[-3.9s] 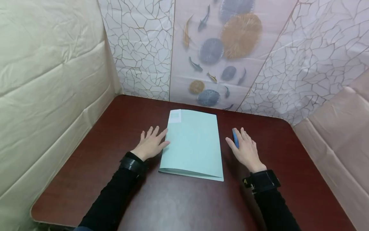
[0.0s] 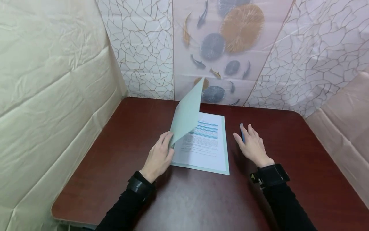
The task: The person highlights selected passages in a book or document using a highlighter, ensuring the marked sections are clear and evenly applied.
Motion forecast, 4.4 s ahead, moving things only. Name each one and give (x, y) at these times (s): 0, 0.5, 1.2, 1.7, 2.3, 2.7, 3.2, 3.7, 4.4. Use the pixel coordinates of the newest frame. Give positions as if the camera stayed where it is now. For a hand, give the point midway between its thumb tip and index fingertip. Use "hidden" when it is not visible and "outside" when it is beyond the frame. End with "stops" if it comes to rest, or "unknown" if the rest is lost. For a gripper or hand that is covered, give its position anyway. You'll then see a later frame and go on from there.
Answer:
mint green folder: (193, 132) (183, 134) (175, 131) (172, 131) stops
left hand: (176, 140) (165, 136) (150, 145) (148, 148) (149, 147) (151, 149) (151, 148) (152, 150) (168, 149)

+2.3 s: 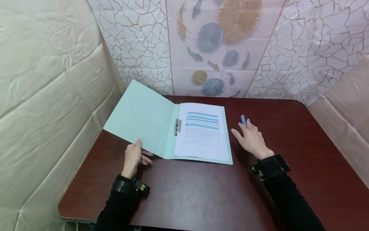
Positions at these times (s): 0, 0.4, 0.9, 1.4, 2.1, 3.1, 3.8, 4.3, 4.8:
blue highlighter: (244, 123) (244, 123) (244, 123) (244, 123) (245, 125) (241, 118) (231, 114) (227, 115) (222, 120)
clear highlighter cap: (243, 117) (243, 117) (243, 117) (243, 117) (242, 117) (236, 110) (220, 110) (214, 118) (211, 127)
left hand: (149, 144) (150, 146) (150, 145) (151, 147) (168, 145) (177, 138) (185, 132) (195, 128) (200, 130)
right hand: (239, 127) (240, 127) (240, 127) (241, 127) (251, 132) (250, 124) (241, 114) (236, 113) (231, 116)

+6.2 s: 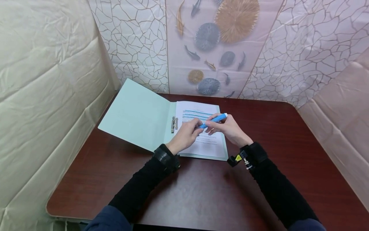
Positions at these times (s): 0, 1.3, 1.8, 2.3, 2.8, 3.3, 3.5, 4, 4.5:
blue highlighter: (214, 121) (212, 122) (213, 122) (214, 121) (225, 116) (226, 114) (227, 114) (230, 113) (232, 111)
clear highlighter cap: hidden hidden hidden (192, 132) hidden hidden hidden hidden (184, 161)
left hand: (207, 128) (207, 129) (208, 130) (202, 131) (195, 149) (193, 159) (192, 159) (193, 160) (192, 144)
right hand: (210, 122) (207, 124) (208, 125) (211, 122) (222, 116) (223, 114) (224, 113) (227, 112) (230, 109)

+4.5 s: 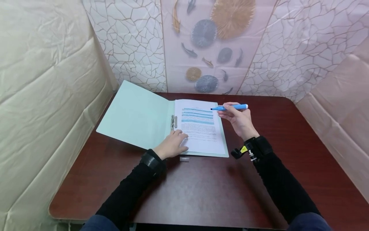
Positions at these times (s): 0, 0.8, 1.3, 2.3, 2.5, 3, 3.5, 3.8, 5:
blue highlighter: (230, 108) (222, 110) (219, 110) (203, 115) (201, 116) (198, 118) (196, 119) stops
right hand: (228, 106) (220, 108) (216, 109) (202, 115) (201, 115) (198, 116) (195, 118) stops

